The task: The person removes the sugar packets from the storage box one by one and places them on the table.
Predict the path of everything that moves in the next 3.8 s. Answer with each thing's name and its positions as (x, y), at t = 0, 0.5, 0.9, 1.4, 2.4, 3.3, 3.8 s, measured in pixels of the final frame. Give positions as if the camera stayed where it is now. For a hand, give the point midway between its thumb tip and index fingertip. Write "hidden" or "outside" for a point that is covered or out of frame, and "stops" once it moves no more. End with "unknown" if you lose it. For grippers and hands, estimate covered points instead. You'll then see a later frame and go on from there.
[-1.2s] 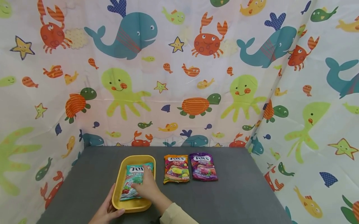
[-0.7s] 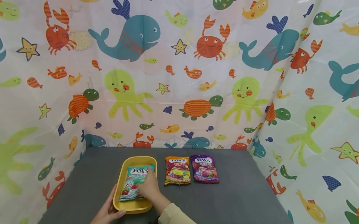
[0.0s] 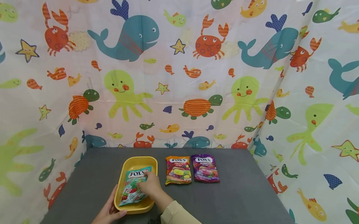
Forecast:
teal Fox's mint candy packet: (135, 185) (135, 185) (135, 185) (137, 183) (150, 181) (170, 189) (176, 199)
right hand: (143, 177) (142, 177) (143, 178) (146, 174) (160, 173) (179, 181) (184, 190)

